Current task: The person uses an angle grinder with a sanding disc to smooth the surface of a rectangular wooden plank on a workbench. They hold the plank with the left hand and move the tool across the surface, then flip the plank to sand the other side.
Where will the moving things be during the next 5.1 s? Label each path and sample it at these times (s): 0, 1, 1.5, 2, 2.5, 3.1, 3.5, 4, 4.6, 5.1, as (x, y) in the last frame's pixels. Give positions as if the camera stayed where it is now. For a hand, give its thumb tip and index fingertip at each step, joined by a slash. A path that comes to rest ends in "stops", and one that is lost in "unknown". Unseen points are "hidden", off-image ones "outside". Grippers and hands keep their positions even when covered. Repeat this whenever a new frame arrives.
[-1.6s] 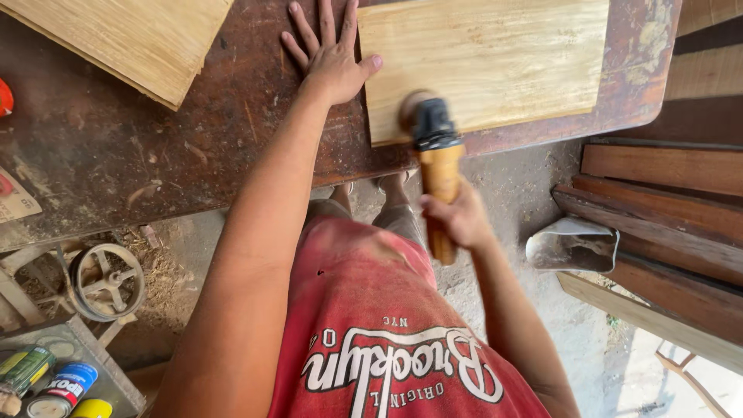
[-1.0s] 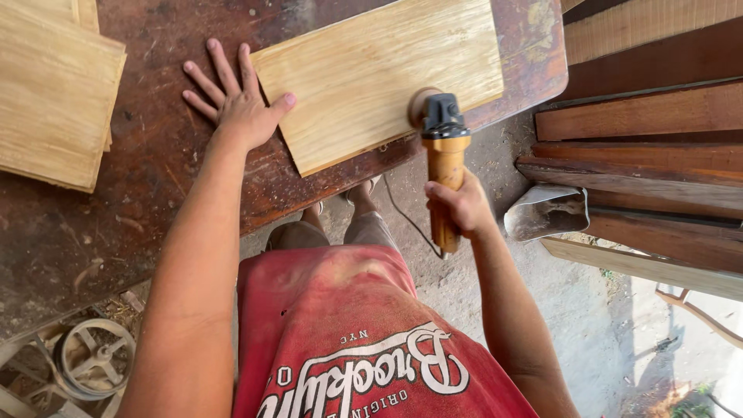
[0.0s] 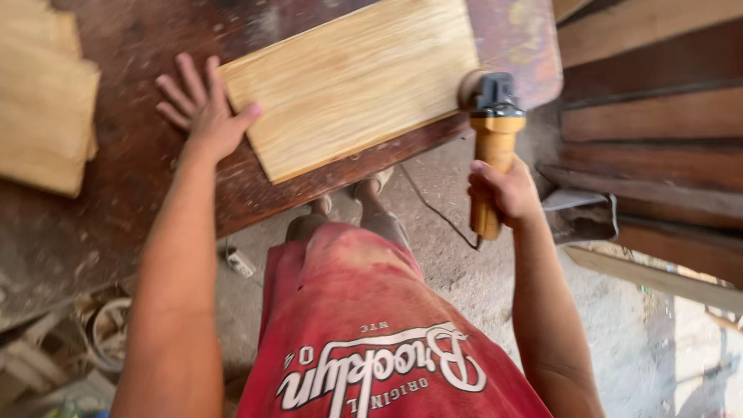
yellow and black angle grinder: (493, 145) (340, 176) (458, 131) (430, 146) (442, 153) (342, 206) (337, 197) (337, 170) (369, 144) (471, 108)
left hand: (263, 111)/(208, 61) (262, 112)/(228, 65) (274, 132)/(213, 61) (264, 130)/(199, 55) (260, 132)/(193, 59) (259, 110)/(226, 60) (259, 103)/(238, 57) (255, 99)/(242, 59) (242, 102)/(226, 65) (263, 124)/(214, 60)
right hand: (472, 166)/(475, 165) (327, 201)/(339, 191) (442, 149)/(447, 145) (418, 169)/(425, 157) (427, 178)/(434, 167) (339, 231)/(343, 214) (327, 222)/(337, 211) (324, 193)/(336, 185) (360, 169)/(369, 162) (452, 129)/(454, 128)

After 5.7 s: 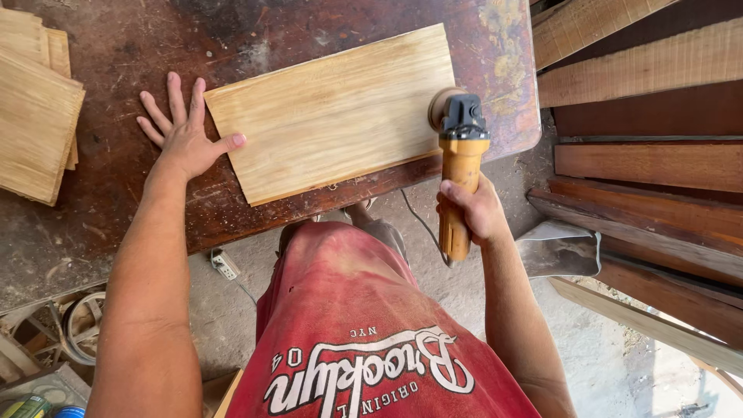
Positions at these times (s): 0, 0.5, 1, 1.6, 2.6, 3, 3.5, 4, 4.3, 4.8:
yellow and black angle grinder: (461, 165) (408, 202) (326, 221) (284, 184) (341, 116) (439, 85) (296, 118) (279, 119) (371, 113) (328, 114)
light rectangular wooden plank: (337, 114) (344, 114) (350, 105) (350, 105) (343, 99) (341, 105) (344, 97) stops
left hand: (247, 145)/(197, 83) (246, 133)/(211, 83) (219, 158)/(209, 122) (206, 183)/(188, 149) (284, 220)/(266, 170) (293, 221)/(273, 171) (295, 218)/(272, 166) (293, 216)/(269, 165) (290, 216)/(269, 164) (285, 217)/(266, 169)
right hand: (440, 186)/(446, 179) (395, 225)/(400, 217) (317, 247)/(326, 234) (277, 208)/(291, 195) (345, 141)/(351, 135) (426, 112)/(426, 105) (300, 149)/(311, 136) (281, 146)/(295, 136) (359, 136)/(371, 133) (331, 145)/(341, 134)

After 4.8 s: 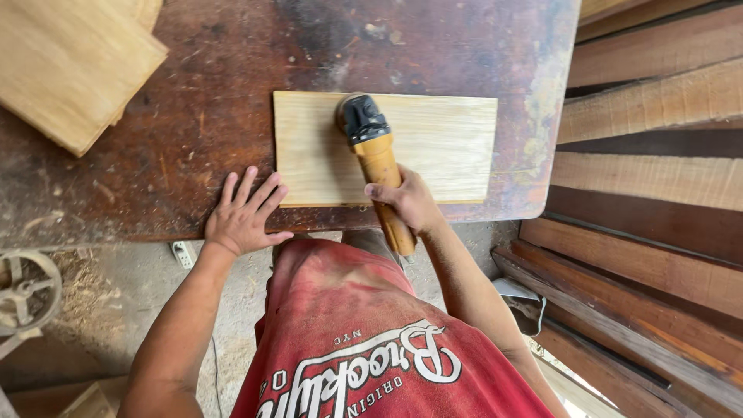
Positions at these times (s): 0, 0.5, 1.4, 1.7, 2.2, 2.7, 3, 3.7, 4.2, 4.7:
yellow and black angle grinder: (376, 163) (471, 165) (364, 152) (312, 157) (392, 159) (472, 153) (431, 148) (466, 173) (451, 186) (316, 202)
light rectangular wooden plank: (384, 150) (377, 149) (371, 143) (373, 152) (367, 159) (376, 136) (398, 127) (403, 126) (387, 132) (387, 133)
left hand: (292, 237)/(286, 188) (293, 243)/(287, 190) (291, 238)/(287, 184) (287, 240)/(283, 188) (322, 175)/(305, 118) (332, 148)/(313, 87) (333, 143)/(314, 82) (328, 138)/(309, 76) (333, 137)/(324, 84) (270, 99)/(288, 74)
right hand: (373, 192)/(379, 181) (457, 180)/(458, 181) (347, 172)/(356, 169) (302, 181)/(309, 174) (377, 171)/(382, 172) (453, 163)/(454, 164) (421, 166)/(425, 157) (445, 180)/(446, 180) (435, 199)/(433, 200) (305, 231)/(316, 215)

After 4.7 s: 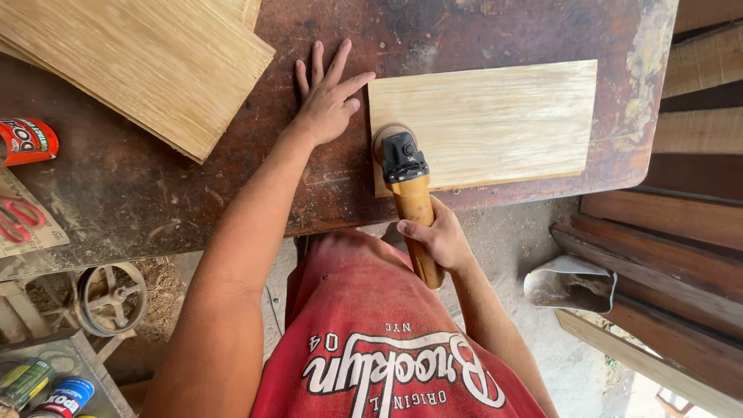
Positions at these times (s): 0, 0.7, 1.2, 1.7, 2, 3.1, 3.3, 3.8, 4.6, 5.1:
yellow and black angle grinder: (411, 200) (430, 179) (424, 157) (404, 203) (441, 210) (453, 201) (497, 205) (574, 207) (537, 208) (473, 214)
light rectangular wooden plank: (482, 128) (468, 129) (466, 129) (472, 120) (472, 120) (493, 124) (488, 121) (513, 123) (514, 122) (501, 127)
left hand: (358, 105)/(374, 80) (351, 102)/(373, 76) (341, 103)/(368, 67) (370, 105)/(379, 81) (376, 116)/(380, 78) (395, 130)/(387, 84) (423, 146)/(422, 94) (430, 139)/(436, 94) (429, 135)/(434, 97) (382, 112)/(376, 67)
right hand: (404, 228)/(411, 212) (412, 195)/(419, 192) (409, 176)/(416, 172) (396, 227)/(401, 211) (424, 227)/(429, 220) (441, 224)/(448, 208) (484, 221)/(485, 208) (556, 220)/(554, 212) (525, 231)/(527, 220) (464, 236)/(465, 223)

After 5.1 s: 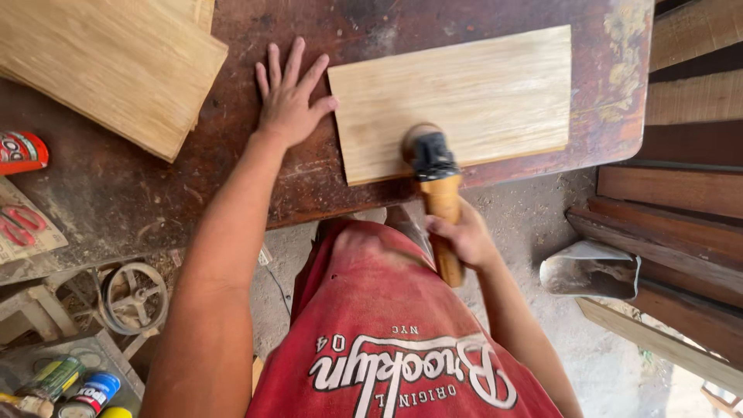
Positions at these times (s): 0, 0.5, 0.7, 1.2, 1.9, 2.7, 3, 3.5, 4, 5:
yellow and black angle grinder: (439, 197) (400, 206) (397, 207) (419, 189) (506, 169) (528, 162) (409, 141) (496, 148) (383, 148) (380, 152)
light rectangular wooden plank: (453, 104) (439, 101) (437, 101) (437, 104) (428, 113) (436, 105) (433, 106) (437, 116) stops
left hand: (341, 102)/(332, 58) (333, 106)/(328, 58) (330, 105)/(328, 58) (327, 99)/(329, 60) (334, 96)/(309, 40) (325, 80)/(307, 35) (315, 69)/(307, 35) (326, 84)/(306, 36) (311, 62)/(307, 37) (304, 58)/(302, 35)
right hand: (429, 221)/(433, 208) (388, 229)/(396, 214) (385, 231)/(393, 216) (404, 207)/(411, 197) (490, 182)/(491, 179) (510, 174)/(508, 175) (403, 167)/(409, 157) (479, 161)/(480, 160) (373, 171)/(382, 159) (364, 167)/(372, 163)

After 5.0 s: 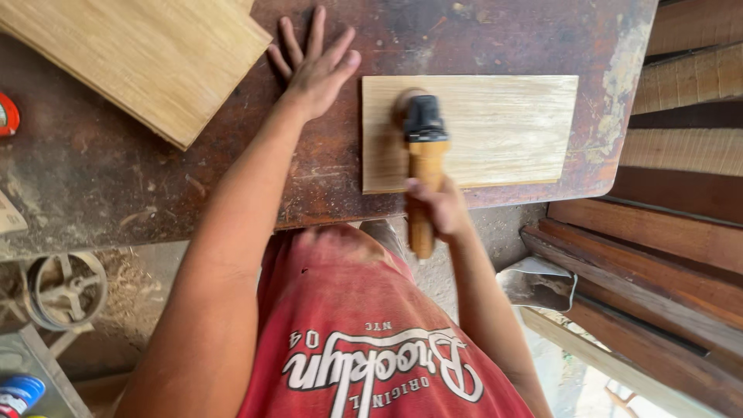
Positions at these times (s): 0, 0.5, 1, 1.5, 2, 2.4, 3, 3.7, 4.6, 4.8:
yellow and black angle grinder: (425, 165) (494, 132) (545, 140) (569, 205) (542, 222) (553, 217) (523, 224) (621, 259) (632, 273) (633, 265)
light rectangular wooden plank: (468, 132) (460, 118) (482, 121) (494, 124) (504, 119) (518, 124) (544, 127) (544, 127) (566, 134) (537, 92)
left hand: (354, 58)/(344, 30) (400, 145)/(396, 86) (416, 151)/(421, 93) (424, 149)/(423, 93) (425, 142)/(430, 92) (433, 125)/(443, 92) (428, 173)/(433, 145) (545, 246)/(591, 217) (506, 227)/(541, 185) (446, 197)/(457, 144)
right hand: (410, 179)/(412, 175) (483, 145)/(480, 142) (537, 151)/(528, 147) (558, 213)/(554, 204) (533, 239)/(534, 225) (538, 231)/(535, 222) (511, 238)/(508, 230) (610, 274)/(596, 249) (635, 273)/(613, 261) (636, 266)/(614, 255)

